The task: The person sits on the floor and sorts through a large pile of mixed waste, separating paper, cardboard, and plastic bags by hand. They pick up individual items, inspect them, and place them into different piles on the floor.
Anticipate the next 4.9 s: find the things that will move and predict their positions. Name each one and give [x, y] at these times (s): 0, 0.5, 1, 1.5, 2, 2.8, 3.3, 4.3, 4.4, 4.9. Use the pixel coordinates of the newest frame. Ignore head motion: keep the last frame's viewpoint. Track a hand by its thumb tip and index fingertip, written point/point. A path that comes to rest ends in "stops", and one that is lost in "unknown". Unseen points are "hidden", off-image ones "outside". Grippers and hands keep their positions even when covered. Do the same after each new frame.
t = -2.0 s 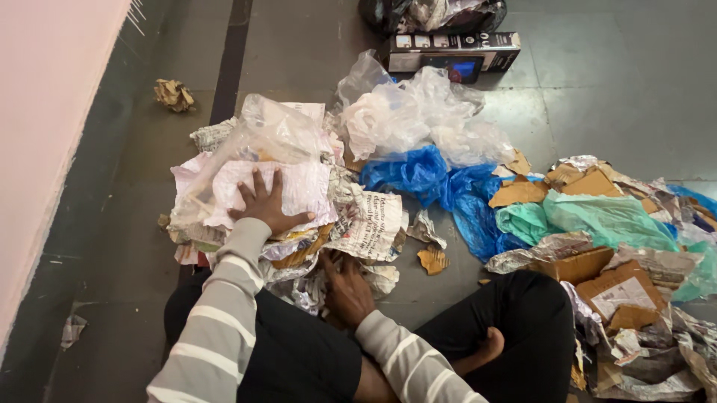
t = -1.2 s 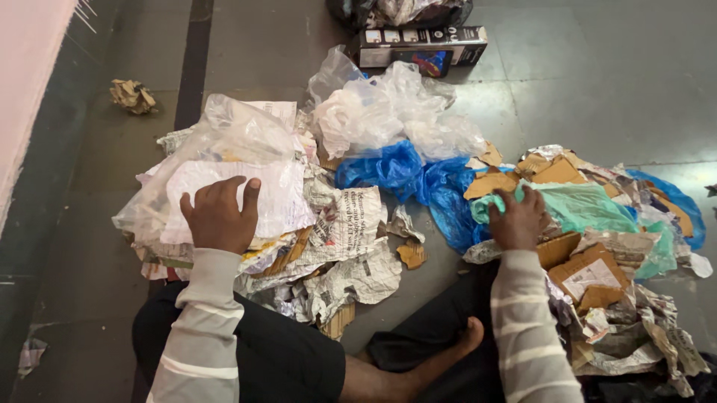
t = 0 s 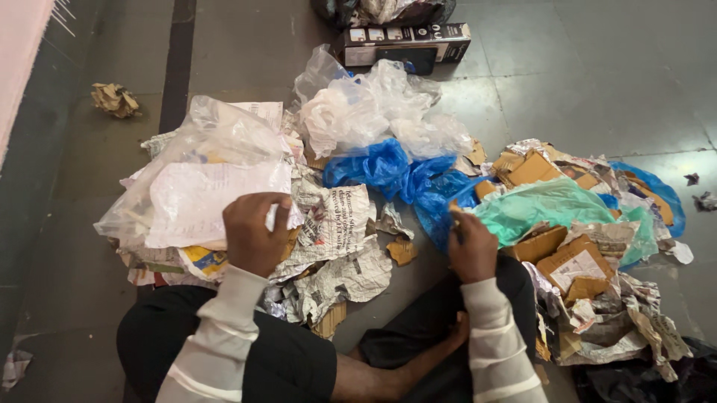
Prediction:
small torn cardboard piece: [456, 210] [432, 221] [354, 226] [223, 175] [208, 184] [227, 184] [196, 173] hidden hidden hidden
large brown cardboard piece: [534, 170] [534, 170] [534, 170] [534, 170] [541, 162] [527, 187] [452, 200] [347, 286] [356, 290] [356, 290]
left hand: [290, 201]/[286, 201] [347, 230]/[342, 223] [346, 225]/[336, 199] [219, 183]/[184, 162] [202, 190]/[167, 163] [204, 185]/[201, 183] [176, 176]/[177, 180] [324, 265]/[315, 259] [349, 287]/[342, 277] [260, 218]/[236, 200]
right hand: [453, 228]/[451, 213] [422, 248]/[424, 235] [392, 267]/[397, 253] [495, 172]/[514, 158] [506, 172]/[534, 166] [510, 212]/[519, 194] [441, 245]/[442, 233] [340, 289]/[379, 252] [348, 284]/[364, 247] [372, 254]/[382, 240]

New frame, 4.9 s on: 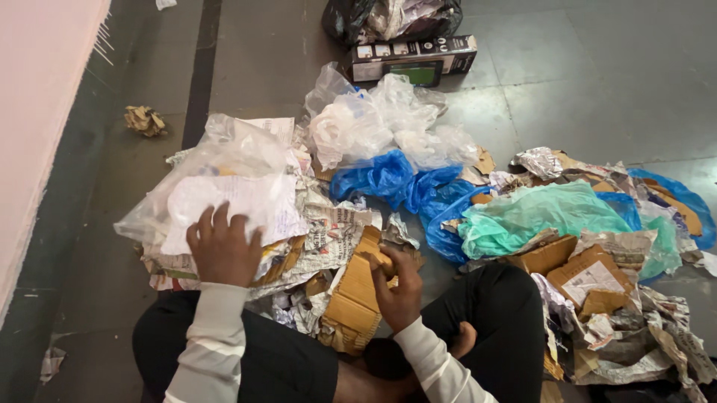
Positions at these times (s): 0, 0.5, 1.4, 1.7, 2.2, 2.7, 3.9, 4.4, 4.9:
clear plastic bag: [215, 159] [193, 151] [323, 250] [348, 251] [410, 264] [369, 257] [500, 103] [461, 131] [461, 131]
left hand: [262, 228]/[239, 211] [164, 230]/[148, 232] [230, 227]/[232, 222] [267, 227]/[258, 225] [409, 292]/[393, 249] [366, 255]/[344, 237] [403, 275]/[407, 262] [405, 270]/[408, 262] [400, 269]/[404, 261]
right hand: [373, 263]/[383, 249] [373, 262]/[375, 245] [361, 267]/[368, 241] [409, 249]/[405, 223] [416, 256]/[390, 250] [362, 290]/[371, 270] [500, 102]/[507, 96] [458, 123]/[476, 113] [499, 113]/[513, 111]

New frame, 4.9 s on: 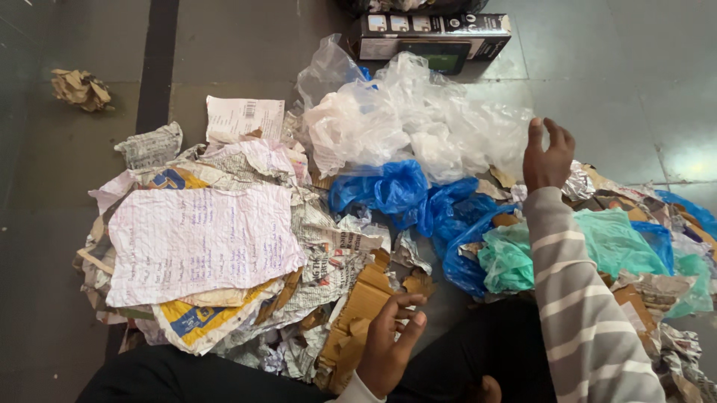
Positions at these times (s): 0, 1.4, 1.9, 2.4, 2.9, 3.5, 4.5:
large brown cardboard piece: [358, 316] [378, 299] [377, 319] [392, 326] [242, 268] [218, 230] [225, 241]
crumpled newspaper sheet: [330, 252] [330, 252] [330, 252] [330, 252] [330, 252] [344, 263] [330, 259]
left hand: [422, 315]/[423, 299] [380, 339]/[359, 284] [382, 332]/[367, 301] [398, 364]/[387, 305] [252, 279]/[240, 227] [217, 228]/[171, 181] [247, 239]/[179, 188]
right hand: [535, 124]/[547, 121] [399, 316]/[399, 260] [385, 328]/[389, 304] [406, 353]/[387, 321] [412, 263]/[412, 255] [334, 338]/[339, 310] [289, 343]/[306, 299]

